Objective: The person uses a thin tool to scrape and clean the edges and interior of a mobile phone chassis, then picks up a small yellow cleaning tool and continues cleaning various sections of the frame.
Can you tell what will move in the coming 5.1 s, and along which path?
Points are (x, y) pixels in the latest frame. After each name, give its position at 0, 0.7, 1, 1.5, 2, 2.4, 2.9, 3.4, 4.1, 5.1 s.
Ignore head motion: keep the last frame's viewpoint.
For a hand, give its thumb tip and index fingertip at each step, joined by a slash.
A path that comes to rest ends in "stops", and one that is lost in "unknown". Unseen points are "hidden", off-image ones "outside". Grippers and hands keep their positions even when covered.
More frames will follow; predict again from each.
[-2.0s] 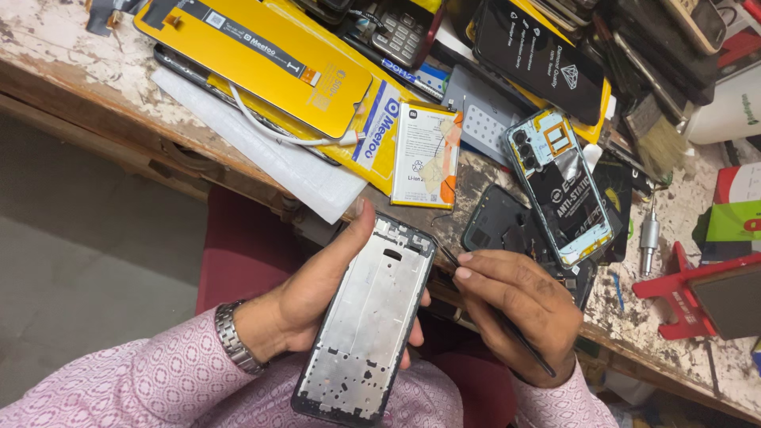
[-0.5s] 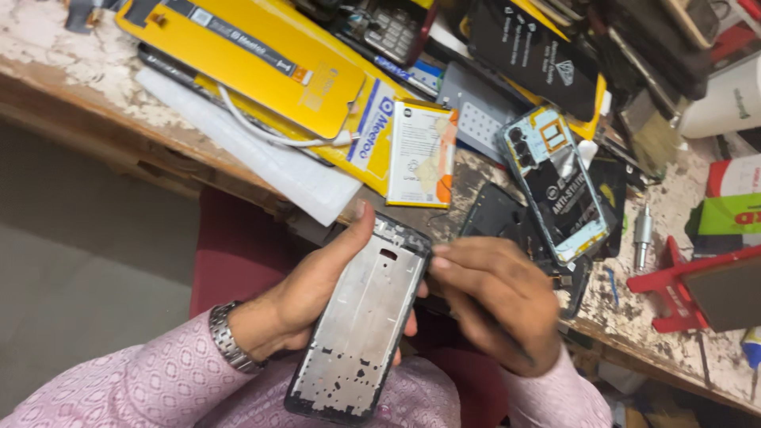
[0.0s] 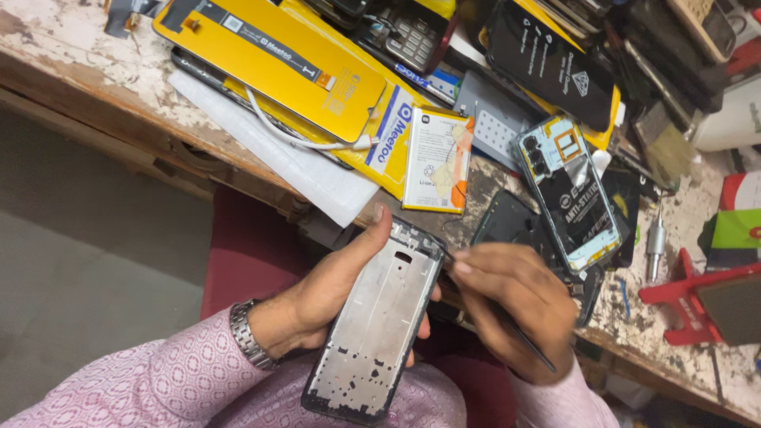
phone chassis with silver plate and black rim: (373, 320) (374, 318) (375, 311) (375, 311) (378, 314) (378, 316) (370, 315) (370, 318) (369, 320) (381, 333)
thin black scraping tool: (501, 313) (508, 311) (501, 307) (503, 312) (498, 310) (495, 313) (490, 324) (470, 299) (479, 274) (493, 315)
left hand: (377, 210)/(434, 283) (374, 212)/(435, 273) (374, 202)/(434, 288) (374, 205)/(433, 286) (379, 208)/(437, 292) (380, 209)/(439, 290) (350, 194)/(438, 265) (364, 201)/(437, 278) (365, 202)/(440, 270) (380, 214)/(451, 290)
right hand: (449, 273)/(456, 261) (462, 275)/(470, 264) (456, 272)/(459, 260) (462, 277)/(468, 267) (455, 280)/(461, 266) (457, 283)/(460, 266) (457, 293)/(453, 274) (431, 265)/(436, 253) (424, 253)/(430, 246) (454, 284)/(463, 272)

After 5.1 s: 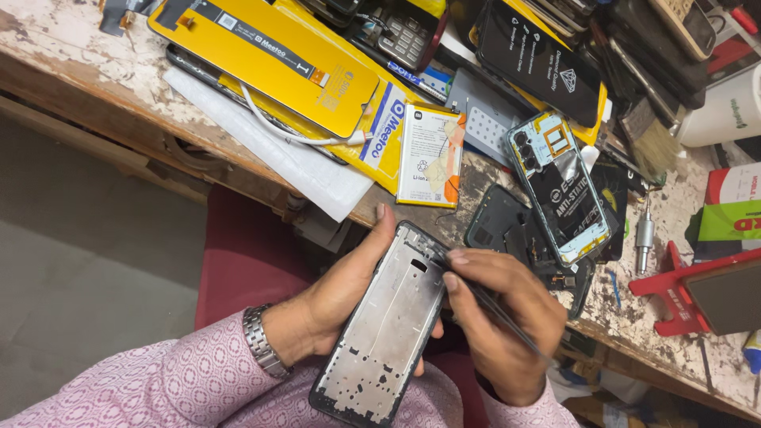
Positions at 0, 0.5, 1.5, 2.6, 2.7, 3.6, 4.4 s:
thin black scraping tool: (490, 303) (485, 301) (498, 273) (493, 274) (491, 276) (479, 288) (502, 312)
left hand: (378, 207)/(448, 281) (379, 209)/(445, 279) (378, 210)/(447, 284) (379, 205)/(443, 284) (380, 206)/(444, 278) (377, 205)/(442, 278) (375, 205)/(439, 294)
right hand: (452, 275)/(460, 262) (443, 269)/(451, 258) (444, 253)/(445, 243) (441, 249)/(446, 243) (446, 245)/(452, 239) (436, 258)/(443, 248) (457, 276)/(467, 270)

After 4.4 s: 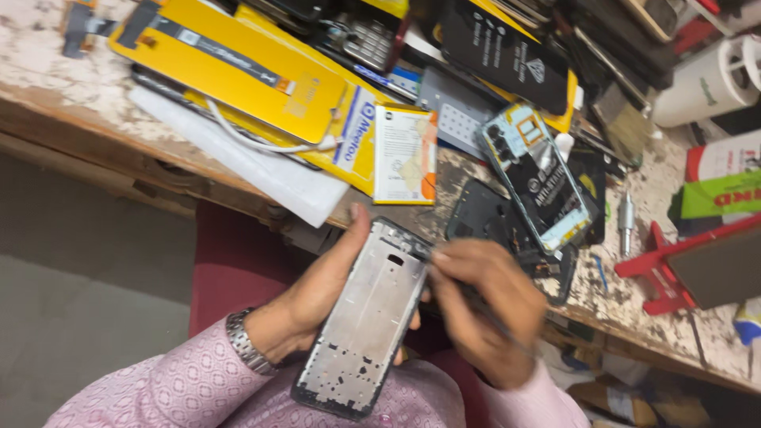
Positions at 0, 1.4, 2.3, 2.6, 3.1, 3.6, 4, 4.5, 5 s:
phone chassis with silver plate and black rim: (363, 317) (358, 329) (347, 256) (340, 252) (341, 250) (343, 249) (343, 247) (340, 247) (356, 254)
thin black scraping tool: (479, 303) (512, 272) (498, 298) (521, 288) (499, 316) (494, 306) (502, 307) (499, 291) (508, 314)
left hand: (354, 208)/(421, 291) (347, 208)/(425, 285) (389, 283)/(404, 280) (385, 270)/(401, 279) (384, 268)/(399, 269) (385, 269)/(402, 270) (385, 268)/(399, 268) (384, 266)/(397, 264) (393, 281)/(407, 290)
right hand: (436, 271)/(444, 264) (467, 241)/(467, 219) (463, 266)/(463, 246) (502, 272)/(503, 241) (466, 285)/(473, 272) (460, 278)/(464, 264) (468, 280)/(472, 266) (460, 267)/(466, 260) (469, 288)/(474, 280)

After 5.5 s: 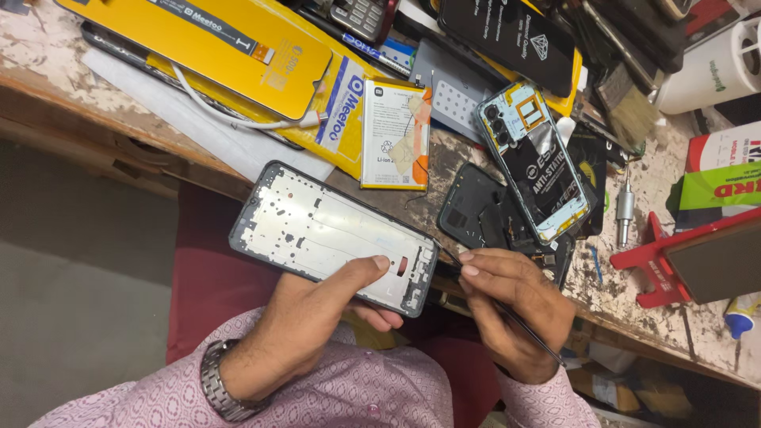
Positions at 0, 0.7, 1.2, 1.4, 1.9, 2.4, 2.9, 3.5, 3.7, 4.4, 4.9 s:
thin black scraping tool: (502, 308) (499, 294) (504, 300) (505, 299) (507, 300) (478, 299) (456, 291) (446, 286) (444, 288) (429, 283) (395, 256)
right hand: (465, 278)/(472, 270) (459, 263)/(467, 257) (460, 269)/(469, 262) (461, 269)/(470, 261) (464, 268)/(474, 262) (438, 277)/(436, 257) (414, 266)/(415, 246) (411, 263)/(411, 249) (404, 265)/(407, 251) (379, 251)/(376, 232) (359, 233)/(352, 214)

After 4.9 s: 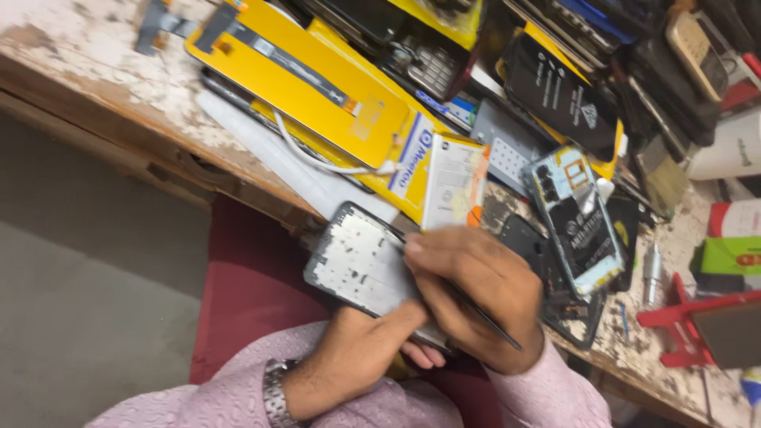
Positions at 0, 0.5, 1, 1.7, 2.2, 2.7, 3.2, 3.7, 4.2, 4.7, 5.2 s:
phone chassis with silver plate and black rim: (383, 276) (392, 283) (387, 283) (390, 289) (396, 286) (391, 284) (388, 278) (395, 278) stops
thin black scraping tool: (460, 295) (471, 302) (443, 270) (442, 263) (451, 255) (452, 282) (448, 288) (511, 325) (512, 325) (539, 346) (544, 342)
right hand: (425, 271)/(425, 254) (420, 268)/(422, 252) (394, 247)/(395, 233) (395, 254)/(389, 242) (400, 243)/(401, 231) (411, 257)/(411, 242) (411, 263)/(412, 246) (457, 288)/(462, 272) (467, 294)/(472, 281) (495, 319)/(506, 305) (502, 316)/(508, 302)

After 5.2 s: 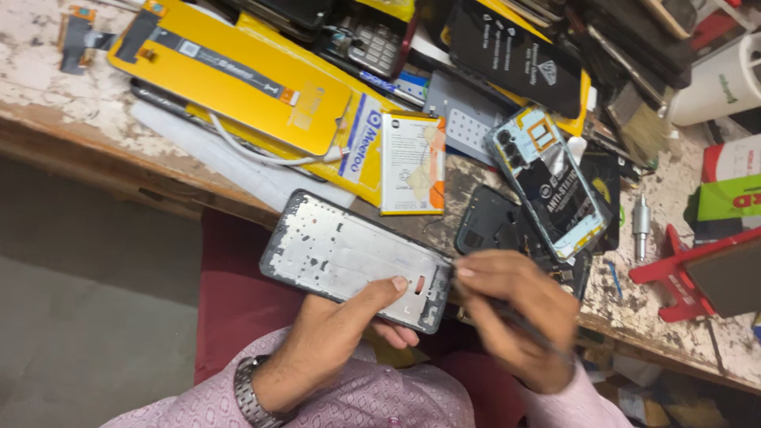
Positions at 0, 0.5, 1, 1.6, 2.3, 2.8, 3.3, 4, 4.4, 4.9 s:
phone chassis with silver plate and black rim: (357, 262) (350, 258) (354, 260) (351, 259) (355, 260) (357, 273) (358, 288) (351, 282) (359, 291) (356, 294)
thin black scraping tool: (507, 311) (501, 301) (508, 303) (521, 314) (525, 320) (516, 338) (496, 355) (509, 339) (497, 377) (496, 372)
left hand: (395, 283)/(412, 284) (390, 281)/(408, 281) (393, 280)/(408, 283) (392, 281)/(404, 283) (394, 281)/(408, 281) (404, 296)/(417, 296) (407, 303)/(419, 300) (398, 298)/(417, 290) (409, 303)/(422, 297) (406, 302)/(420, 298)
right hand: (466, 289)/(466, 275) (453, 278)/(457, 269) (466, 279)/(473, 271) (476, 287)/(483, 280) (482, 285)/(490, 281) (477, 297)/(490, 292) (470, 305)/(484, 304) (475, 297)/(485, 297) (469, 324)/(483, 324) (468, 313)/(482, 316)

